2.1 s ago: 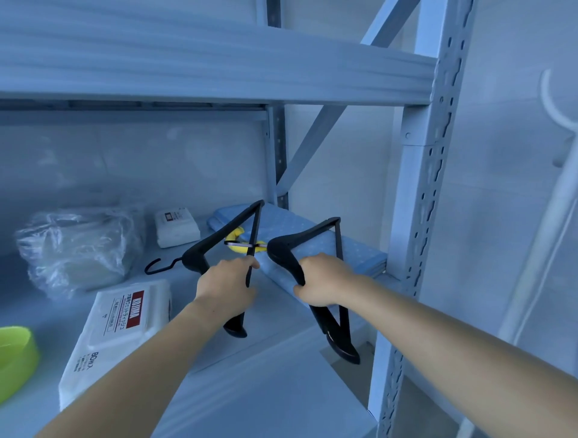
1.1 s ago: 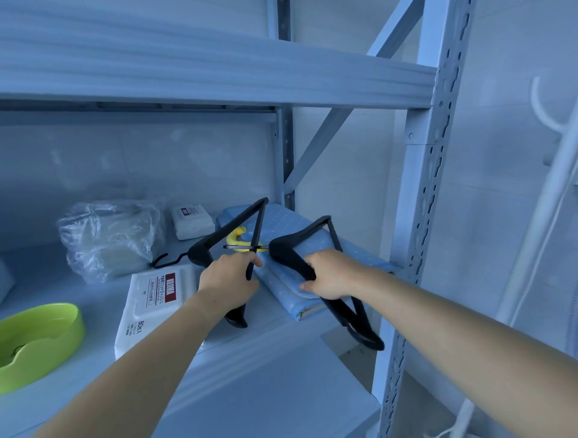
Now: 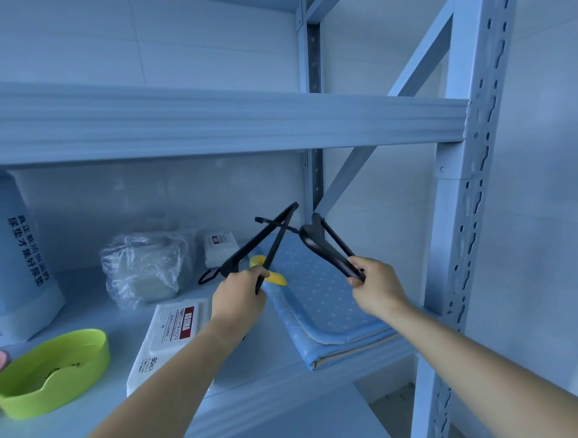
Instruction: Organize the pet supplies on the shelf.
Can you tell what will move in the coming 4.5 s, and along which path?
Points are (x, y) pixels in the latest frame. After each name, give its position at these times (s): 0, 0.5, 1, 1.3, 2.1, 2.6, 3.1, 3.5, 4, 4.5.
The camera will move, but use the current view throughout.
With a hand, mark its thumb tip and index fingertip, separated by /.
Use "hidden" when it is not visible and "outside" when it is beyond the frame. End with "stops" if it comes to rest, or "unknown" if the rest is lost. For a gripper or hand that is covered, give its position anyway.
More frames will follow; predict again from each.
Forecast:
black clothes hanger: (253, 260) (249, 245) (289, 268) (296, 271) (298, 277) (280, 271) (262, 272) (294, 280) stops
black clothes hanger: (336, 253) (343, 278) (344, 292) (344, 292) (337, 294) (320, 290) (299, 301) (294, 300) stops
left hand: (253, 289)/(267, 270) (251, 264)/(259, 240) (321, 291)/(320, 277) (316, 289)/(310, 287) (298, 336)/(319, 300) (277, 299)/(289, 276) (259, 307)/(272, 281) (310, 346)/(326, 314) (333, 342)/(336, 302) (276, 306)/(272, 275)
right hand: (355, 277)/(346, 263) (353, 296)/(349, 298) (382, 283)/(375, 275) (394, 298)/(390, 305) (343, 321)/(346, 306) (327, 305)/(334, 302) (331, 315)/(325, 310) (345, 299)/(338, 281) (312, 290)/(319, 264) (296, 270)/(294, 258)

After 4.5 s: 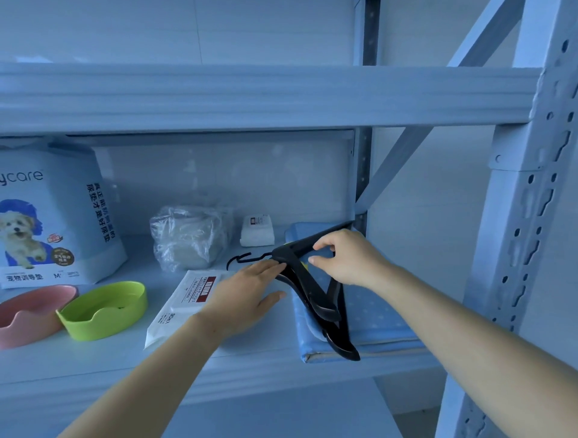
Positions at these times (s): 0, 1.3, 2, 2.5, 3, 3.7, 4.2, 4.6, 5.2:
black clothes hanger: (307, 264) (357, 264) (322, 266) (320, 265) (310, 263) (302, 263) (313, 263) stops
black clothes hanger: (312, 296) (312, 296) (299, 276) (302, 276) (301, 274) (315, 280) stops
folded blue dotted pet mat: (357, 298) (357, 298) (357, 298) (357, 298) (357, 298) (357, 298) (357, 298) (354, 287) (373, 286)
left hand: (285, 287)/(287, 257) (246, 257)/(252, 238) (265, 273)/(267, 255) (261, 261)/(268, 254) (269, 267)/(271, 239) (285, 298)/(294, 277) (319, 345)/(319, 320) (324, 356)/(334, 317) (361, 351)/(370, 319)
right hand: (310, 255)/(313, 244) (297, 259)/(308, 260) (274, 283)/(290, 277) (306, 283)/(305, 275) (302, 277)/(311, 270) (337, 273)/(331, 265) (405, 321)/(397, 308) (399, 343)/(398, 317) (437, 337)/(431, 321)

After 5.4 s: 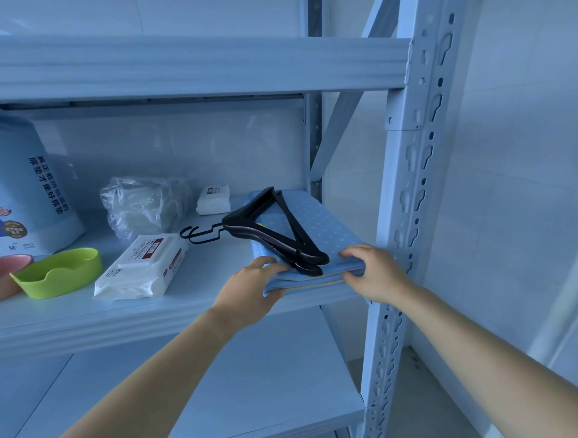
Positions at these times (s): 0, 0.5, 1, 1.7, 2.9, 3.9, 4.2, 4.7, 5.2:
black clothes hanger: (266, 227) (266, 227) (266, 227) (271, 232) (318, 231) (321, 230) (318, 229) (314, 222) (300, 219)
black clothes hanger: (265, 238) (265, 238) (265, 238) (268, 243) (313, 239) (317, 240) (314, 239) (308, 232) (301, 230)
folded blue dotted pet mat: (303, 237) (303, 240) (299, 250) stops
left hand: (283, 285)/(289, 262) (282, 285)/(283, 261) (264, 255)/(268, 241) (253, 234)/(262, 228) (292, 231)/(299, 228) (300, 227)/(315, 220) (297, 232)/(312, 217) (257, 240)/(266, 215) (170, 236)/(175, 221)
right hand: (345, 271)/(338, 254) (339, 263)/(342, 266) (304, 222)/(301, 217) (272, 242)/(285, 241) (318, 246)/(323, 245) (321, 242)/(327, 240) (322, 241)/(326, 236) (296, 228)/(296, 225) (210, 223)/(206, 212)

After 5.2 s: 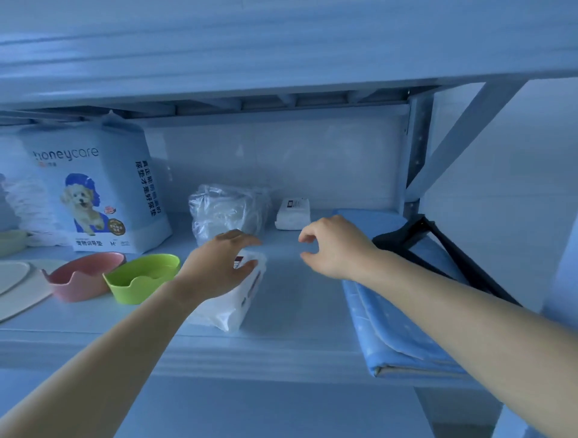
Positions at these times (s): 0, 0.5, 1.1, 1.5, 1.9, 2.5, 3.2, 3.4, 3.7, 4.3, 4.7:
white wet wipes pack with red label: (230, 294) (218, 289) (234, 273) (222, 270) (231, 272) (223, 251) (236, 248) (236, 242) (248, 213) (293, 191) (296, 185)
left hand: (255, 258)/(262, 240) (211, 257)/(223, 250) (228, 255)/(241, 245) (220, 285)/(236, 266) (227, 312)/(242, 265) (229, 260)/(247, 237) (237, 272)/(256, 237) (240, 257)/(256, 232) (255, 229)/(268, 202) (288, 207)/(300, 182) (285, 197)/(297, 172)
right hand: (302, 249)/(297, 235) (228, 258)/(241, 251) (252, 254)/(254, 251) (243, 280)/(248, 262) (239, 306)/(251, 260) (248, 265)/(244, 255) (259, 268)/(256, 248) (262, 258)/(258, 245) (280, 230)/(273, 214) (308, 207)/(304, 193) (313, 196)/(309, 185)

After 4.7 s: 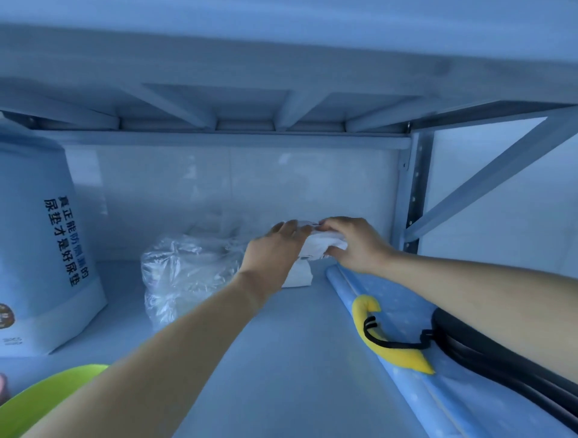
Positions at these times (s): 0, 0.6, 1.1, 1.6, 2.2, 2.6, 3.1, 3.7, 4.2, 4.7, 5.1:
white wet wipes pack with red label: (318, 241) (285, 246) (282, 249) (287, 247) (288, 246) (290, 245) (304, 244) (299, 245) (294, 242) (292, 242) (289, 240)
clear plastic bag of white supplies: (191, 276) (189, 270) (190, 260) stops
left hand: (289, 251)/(306, 217) (240, 248)/(237, 237) (238, 244)/(236, 218) (275, 273)/(287, 245) (273, 286)/(283, 245) (260, 284)/(285, 248) (277, 278)/(300, 247) (280, 278)/(295, 244) (266, 276)/(289, 245) (271, 261)/(289, 242) (275, 273)/(289, 247)
right hand: (328, 250)/(321, 235) (306, 254)/(298, 237) (296, 267)/(290, 246) (300, 274)/(292, 244) (302, 267)/(293, 242) (307, 268)/(295, 242) (321, 262)/(309, 241) (320, 265)/(305, 241) (307, 271)/(297, 238) (306, 255)/(303, 241) (314, 272)/(306, 246)

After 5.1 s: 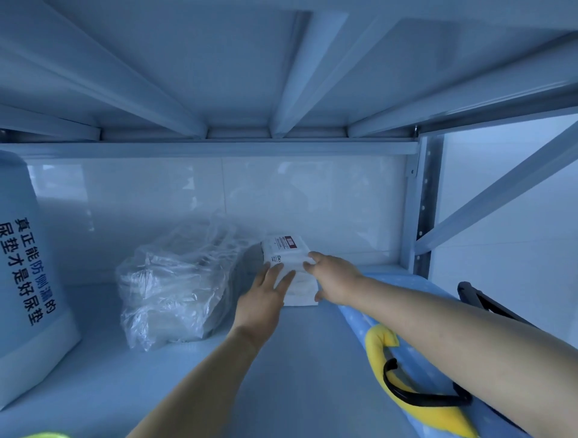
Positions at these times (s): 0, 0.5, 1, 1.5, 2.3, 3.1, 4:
white wet wipes pack with red label: (289, 258) (287, 254) (291, 255) (275, 261) stops
clear plastic bag of white supplies: (181, 289) (181, 289) (181, 289) (181, 289) (174, 291) (205, 287) (231, 277)
left hand: (274, 297)/(290, 267) (271, 292)/(287, 262) (269, 288)/(288, 261) (250, 251)/(256, 230) (138, 299)/(155, 263) (172, 302)/(188, 259) (198, 296)/(216, 249)
right hand: (318, 295)/(308, 264) (322, 286)/(308, 263) (307, 284)/(307, 269) (269, 256)/(262, 239) (173, 300)/(180, 266) (210, 301)/(207, 272) (239, 284)/(234, 258)

